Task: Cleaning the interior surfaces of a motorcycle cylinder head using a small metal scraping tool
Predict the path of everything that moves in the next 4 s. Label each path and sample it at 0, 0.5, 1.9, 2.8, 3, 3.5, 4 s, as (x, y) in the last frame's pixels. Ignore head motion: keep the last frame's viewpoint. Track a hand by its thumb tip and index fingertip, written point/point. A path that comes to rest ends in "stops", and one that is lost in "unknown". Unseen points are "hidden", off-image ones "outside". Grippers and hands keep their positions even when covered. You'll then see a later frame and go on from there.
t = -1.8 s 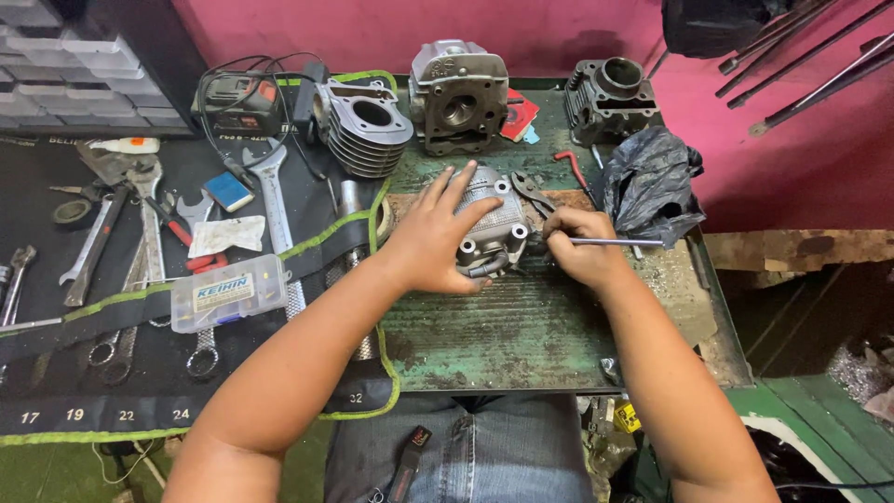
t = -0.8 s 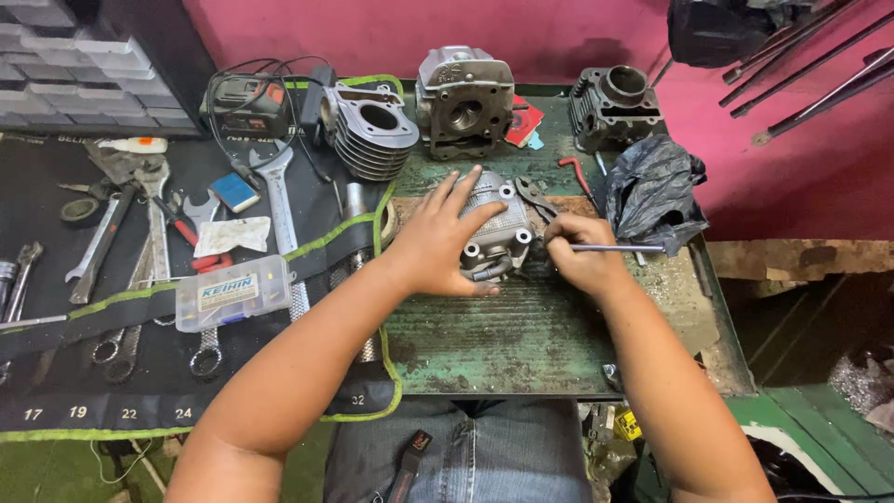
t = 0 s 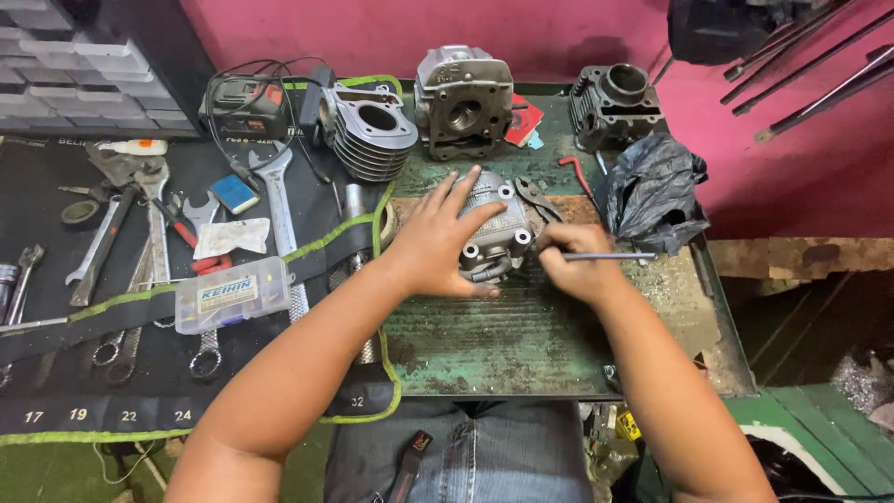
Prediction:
thin metal scraping tool: (595, 256) (594, 255) (585, 309) (566, 303) (566, 305) (563, 307) (570, 298)
left hand: (496, 298)/(502, 206) (496, 299)/(499, 206) (482, 301)/(497, 206) (469, 277)/(495, 200) (467, 272)/(496, 201) (484, 293)/(497, 202) (487, 300)/(495, 201)
right hand: (550, 251)/(539, 254) (546, 253)/(534, 258) (531, 277)/(533, 263) (516, 271)/(524, 265) (516, 269)/(519, 259) (515, 274)/(525, 270) (520, 271)/(530, 267)

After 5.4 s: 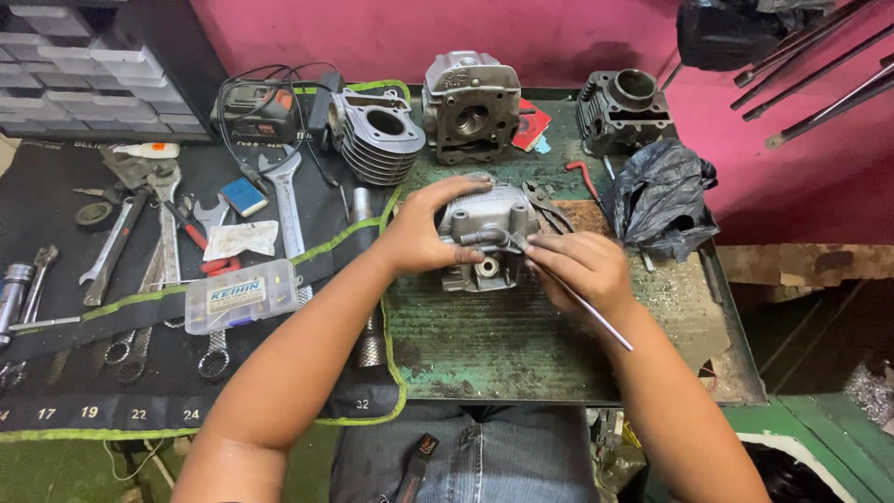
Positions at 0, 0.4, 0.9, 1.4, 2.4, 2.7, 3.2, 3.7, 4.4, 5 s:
thin metal scraping tool: (577, 299) (582, 298) (569, 301) (586, 299) (582, 301) (576, 299) (588, 292) (594, 284) (578, 295) (603, 256)

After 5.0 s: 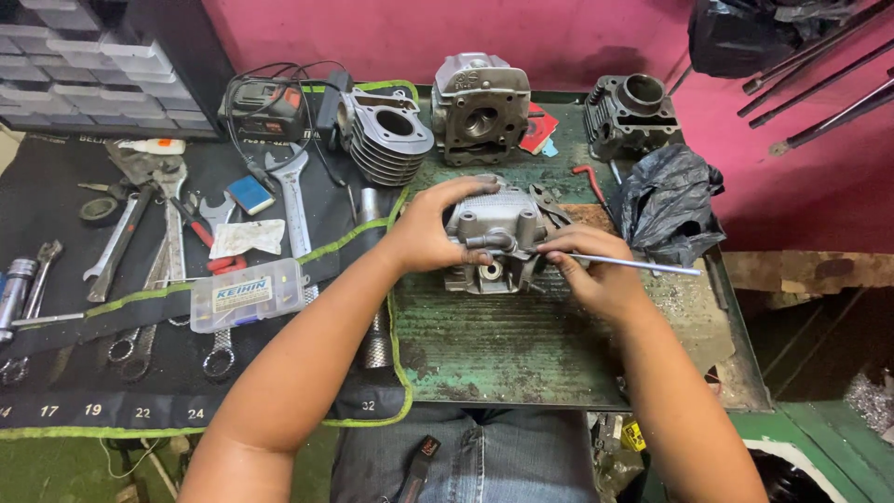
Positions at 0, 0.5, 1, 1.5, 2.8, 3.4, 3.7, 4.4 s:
thin metal scraping tool: (615, 261) (626, 248) (628, 265) (600, 283) (539, 328) (535, 320) (589, 321) (633, 253)
left hand: (497, 269)/(494, 191) (494, 270)/(494, 192) (496, 268)/(493, 190) (496, 266)/(493, 189) (492, 264)/(492, 190) (492, 261)/(491, 185) (491, 255)/(490, 183) (495, 223)/(481, 172)
right hand: (547, 250)/(541, 250) (559, 239)/(554, 241) (556, 246)/(549, 247) (535, 256)/(529, 253) (501, 274)/(494, 270) (507, 270)/(503, 265) (543, 270)/(538, 255) (564, 244)/(563, 245)

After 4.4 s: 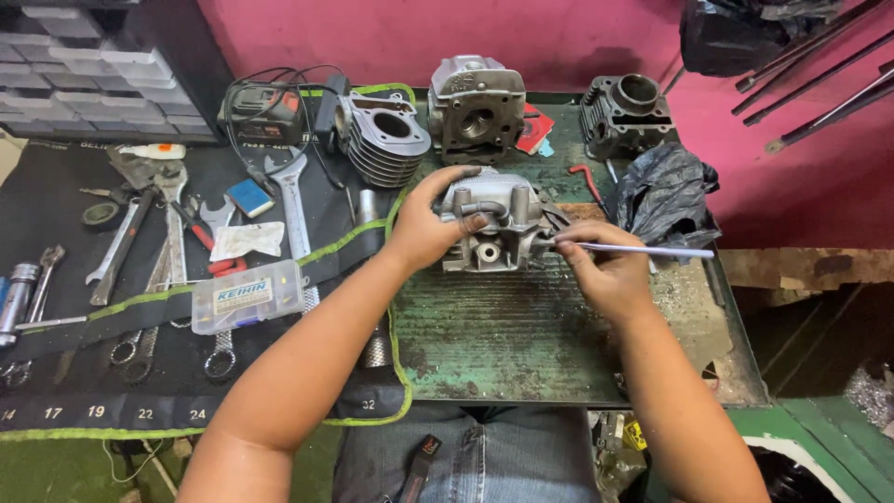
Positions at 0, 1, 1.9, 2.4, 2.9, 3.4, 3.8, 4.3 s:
thin metal scraping tool: (627, 249) (617, 238) (605, 257) (596, 269) (597, 277) (603, 270) (604, 256) (591, 274)
right hand: (560, 241)/(559, 242) (544, 238)/(543, 245) (543, 241)/(540, 244) (538, 245)/(533, 245) (539, 251)/(536, 250) (543, 249)/(533, 247) (544, 239)/(540, 243) (531, 251)/(527, 248)

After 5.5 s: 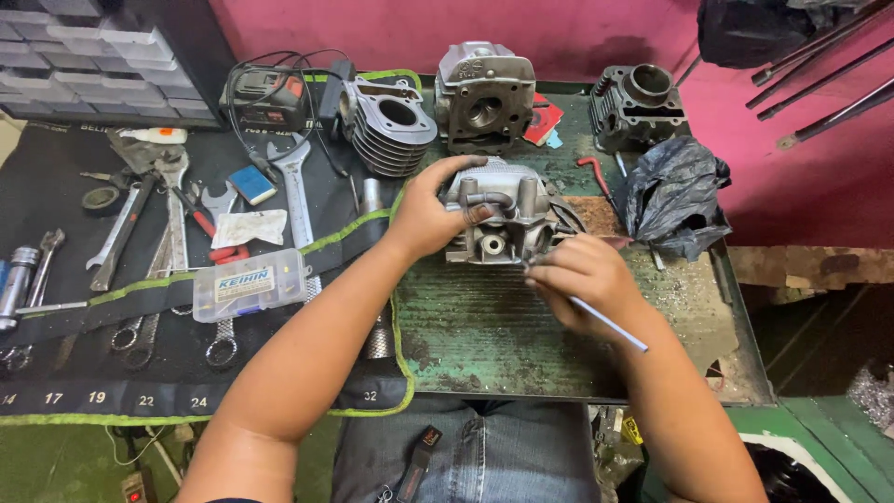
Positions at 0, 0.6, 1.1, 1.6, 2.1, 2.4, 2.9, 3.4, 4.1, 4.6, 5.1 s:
thin metal scraping tool: (588, 309) (614, 257) (634, 235) (617, 257) (617, 260) (620, 249) (617, 252) (623, 234) (608, 262) (614, 249) (612, 248)
left hand: (494, 211)/(483, 158) (494, 211)/(482, 161) (497, 222)/(484, 168) stops
right hand: (530, 276)/(529, 278) (543, 238)/(540, 241) (575, 214)/(567, 220) (556, 234)/(550, 233) (551, 243)/(542, 241) (557, 229)/(551, 228) (552, 232)/(549, 228) (554, 227)/(554, 226) (543, 238)/(544, 237) (549, 229)/(548, 229) (551, 227)/(550, 227)

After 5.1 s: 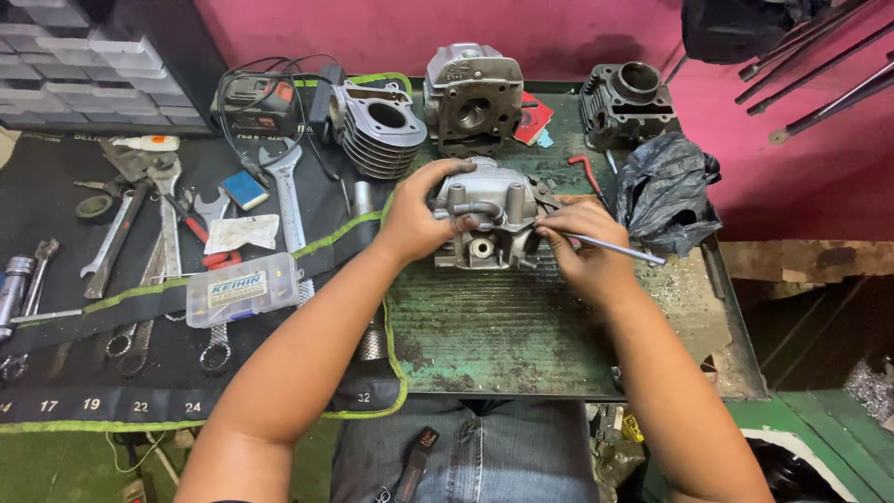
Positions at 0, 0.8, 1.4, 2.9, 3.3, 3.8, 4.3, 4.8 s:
thin metal scraping tool: (599, 243) (600, 251) (562, 281) (608, 232) (610, 234) (598, 250) (612, 234) (625, 219)
left hand: (484, 224)/(472, 169) (482, 222)/(471, 168) (483, 222)/(472, 167) (482, 223)/(471, 168) (482, 222)/(469, 167) (482, 221)/(471, 167) (483, 220)/(472, 167) (467, 204)/(459, 161)
right hand: (539, 223)/(538, 224) (532, 231)/(530, 234) (507, 249)/(502, 248) (540, 227)/(534, 230) (539, 229)/(534, 229) (529, 245)/(523, 240) (547, 226)/(543, 224) (562, 209)/(551, 212)

